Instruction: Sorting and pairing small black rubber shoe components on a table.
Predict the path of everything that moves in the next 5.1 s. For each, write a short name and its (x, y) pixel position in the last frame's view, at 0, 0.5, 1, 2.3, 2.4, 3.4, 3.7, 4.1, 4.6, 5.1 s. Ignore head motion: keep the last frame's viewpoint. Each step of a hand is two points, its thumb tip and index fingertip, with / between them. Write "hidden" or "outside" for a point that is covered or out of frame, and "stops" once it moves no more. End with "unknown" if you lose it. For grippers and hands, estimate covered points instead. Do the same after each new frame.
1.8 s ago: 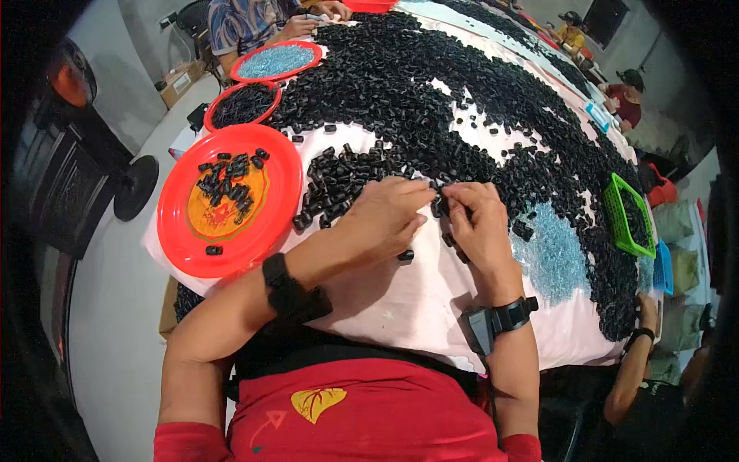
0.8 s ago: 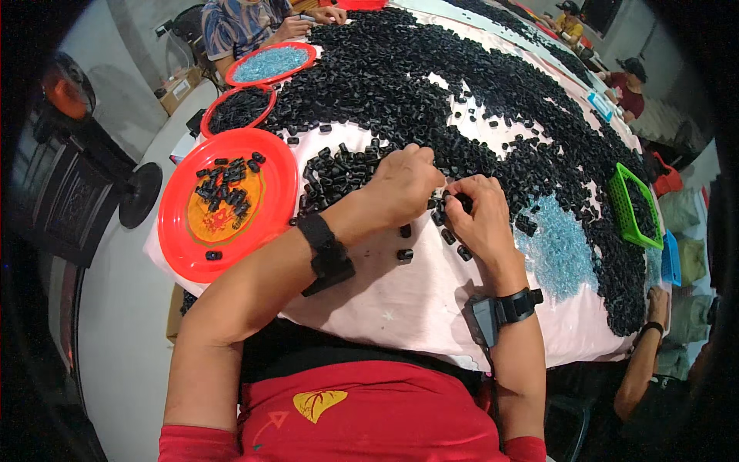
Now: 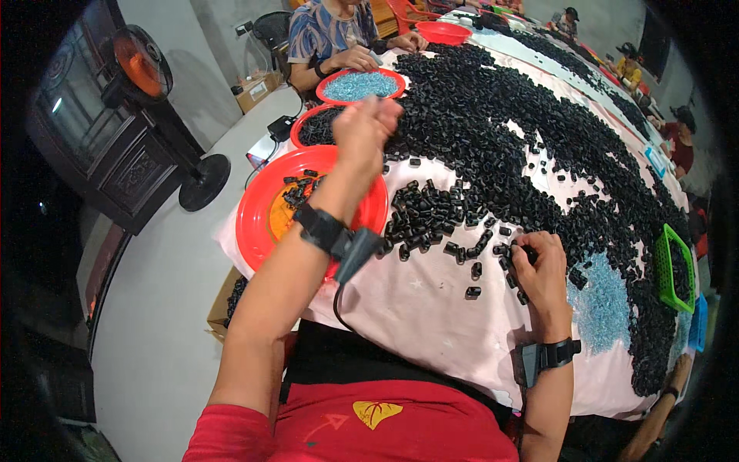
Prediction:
left hand: (373, 95)/(385, 100) (417, 175)/(419, 176) (425, 216)/(424, 197) (482, 255)/(484, 248) (483, 255)/(484, 249) (352, 110)/(364, 117) (393, 191)/(400, 196) (415, 234)/(419, 207) (465, 313)/(485, 275) (481, 297)/(498, 259)
right hand: (518, 250)/(522, 246) (518, 246)/(517, 240) (514, 256)/(512, 246) (506, 253)/(504, 249) (507, 251)/(505, 248) (500, 257)/(502, 251) (478, 275)/(485, 269) (487, 267)/(488, 260) (511, 253)/(511, 247) (526, 246)/(527, 243)

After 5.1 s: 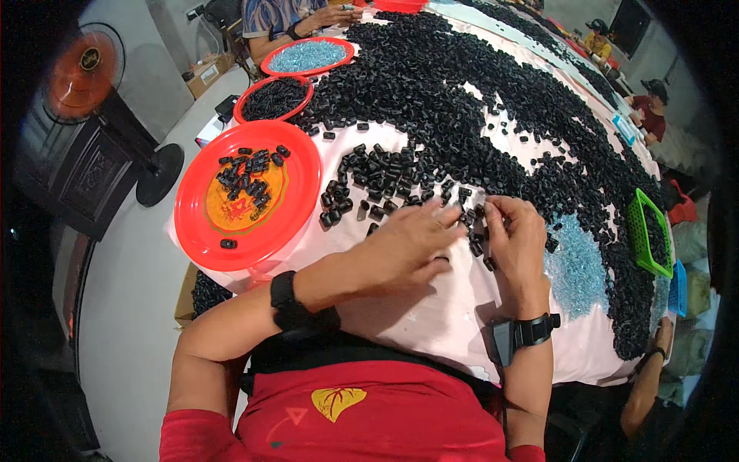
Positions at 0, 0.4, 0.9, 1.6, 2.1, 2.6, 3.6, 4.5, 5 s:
left hand: (442, 264)/(457, 222) (450, 246)/(468, 211) (441, 218)/(451, 204) (457, 207)/(460, 206) (430, 250)/(436, 236) (425, 245)/(427, 232) (425, 247)/(428, 239) (430, 257)/(438, 240) (437, 263)/(435, 252)
right hand: (488, 208)/(488, 204) (499, 204)/(498, 202) (483, 215)/(480, 206) (494, 211)/(492, 208) (517, 232)/(520, 231) (496, 242)/(502, 232) (500, 236)/(502, 227) (493, 228)/(497, 226) (495, 226)/(498, 225)

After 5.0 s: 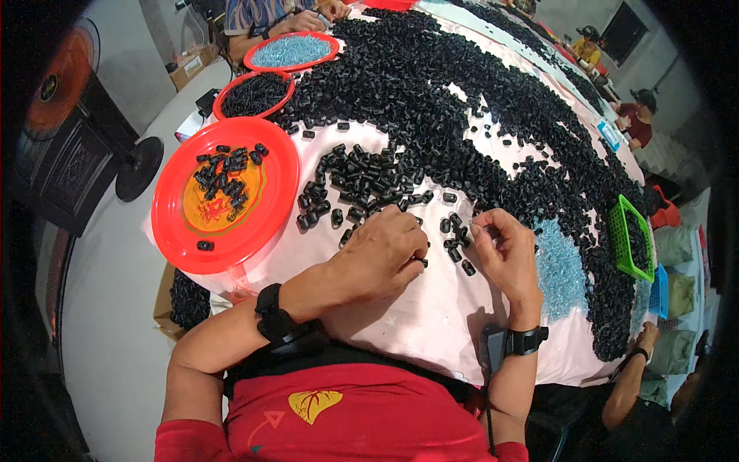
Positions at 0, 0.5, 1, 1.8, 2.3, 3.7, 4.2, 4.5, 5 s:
small black rubber shoe component: (423, 262) (428, 236) stops
left hand: (417, 266)/(414, 255) (422, 244)/(433, 221) (423, 234)/(434, 226) (418, 229)/(427, 225) (416, 230)/(427, 233) (418, 234)/(429, 226) (419, 234)/(425, 228) (420, 235)/(426, 228) (421, 242)/(424, 234)
right hand: (476, 231)/(479, 230) (462, 238)/(464, 231) (450, 240)/(445, 229) (444, 244)/(441, 235) (446, 239)/(439, 225) (439, 237)/(434, 219) (442, 238)/(432, 223) (441, 238)/(432, 224) (436, 241)/(433, 229)

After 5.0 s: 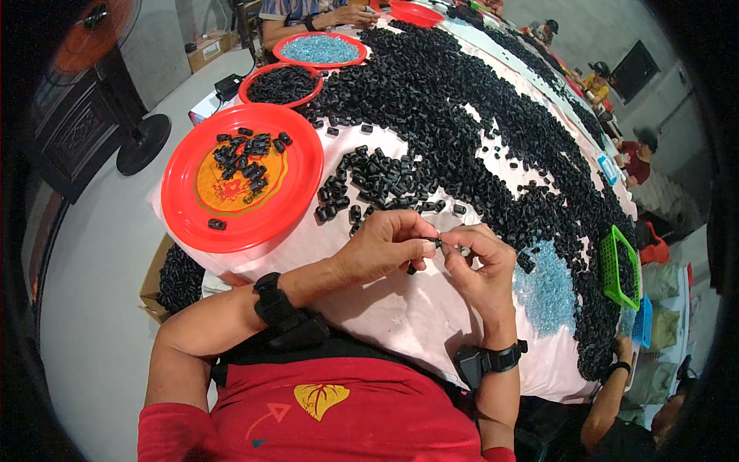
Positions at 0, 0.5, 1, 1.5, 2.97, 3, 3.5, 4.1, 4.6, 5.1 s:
left hand: (431, 247)/(434, 240) (430, 249)/(430, 248) (428, 249)/(427, 248) (425, 247)/(424, 243) (429, 233)/(442, 254) (429, 233)/(440, 255) (425, 222)/(435, 238) (427, 226)/(437, 244) (435, 232)/(442, 248) (270, 115)/(299, 118)
right hand: (446, 247)/(444, 236) (443, 249)/(442, 241) (443, 250)/(440, 242) (439, 248)/(436, 240) (432, 257)/(434, 231) (432, 258)/(434, 231) (433, 250)/(440, 225) (437, 247)/(445, 222) (432, 248)/(445, 213) (469, 234)/(469, 228)

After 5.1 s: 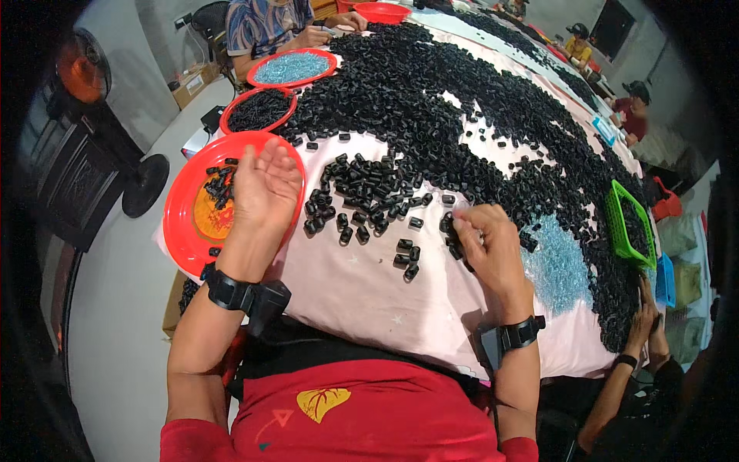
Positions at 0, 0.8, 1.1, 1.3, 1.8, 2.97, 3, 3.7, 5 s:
small black rubber shoe component: hidden hidden hidden (411, 257) (413, 262) (417, 244) (418, 245) stops
left hand: (248, 143)/(275, 141) (412, 266)/(421, 246) (407, 254)/(409, 240) (407, 267)/(412, 253) (404, 266)/(412, 251) (414, 252)/(418, 241) stops
right hand: (460, 223)/(460, 217) (491, 220)/(487, 215) (495, 222)/(494, 219) (480, 234)/(479, 226) (475, 241)/(473, 230) (475, 230)/(474, 228) (475, 229)/(472, 228) (436, 244)/(429, 237) (434, 244)/(427, 232)

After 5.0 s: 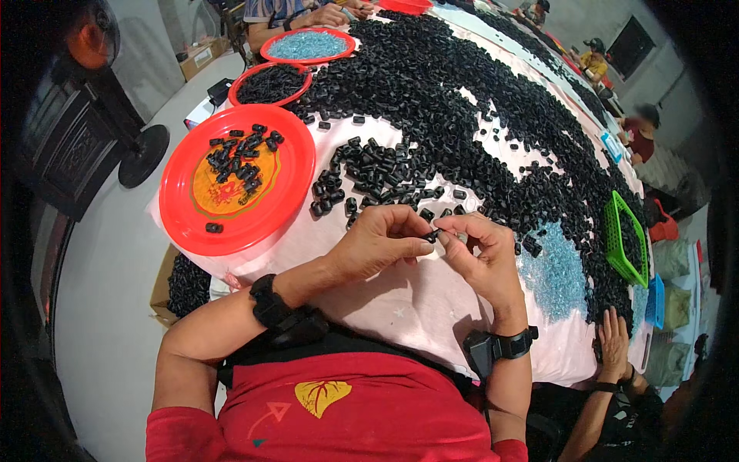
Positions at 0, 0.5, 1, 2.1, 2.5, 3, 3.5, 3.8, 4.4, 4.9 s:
left hand: (427, 247)/(430, 235) (427, 245)/(430, 235) (419, 245)/(420, 239) (421, 237)/(421, 236) (425, 238)/(424, 238) (423, 230)/(422, 231) stops
right hand: (443, 238)/(437, 225) (441, 241)/(436, 228) (440, 243)/(435, 235) (435, 239)/(430, 228) (436, 239)/(432, 228) (427, 248)/(428, 226) (417, 251)/(425, 216) (415, 249)/(423, 212) (423, 242)/(425, 211) (425, 246)/(428, 217)

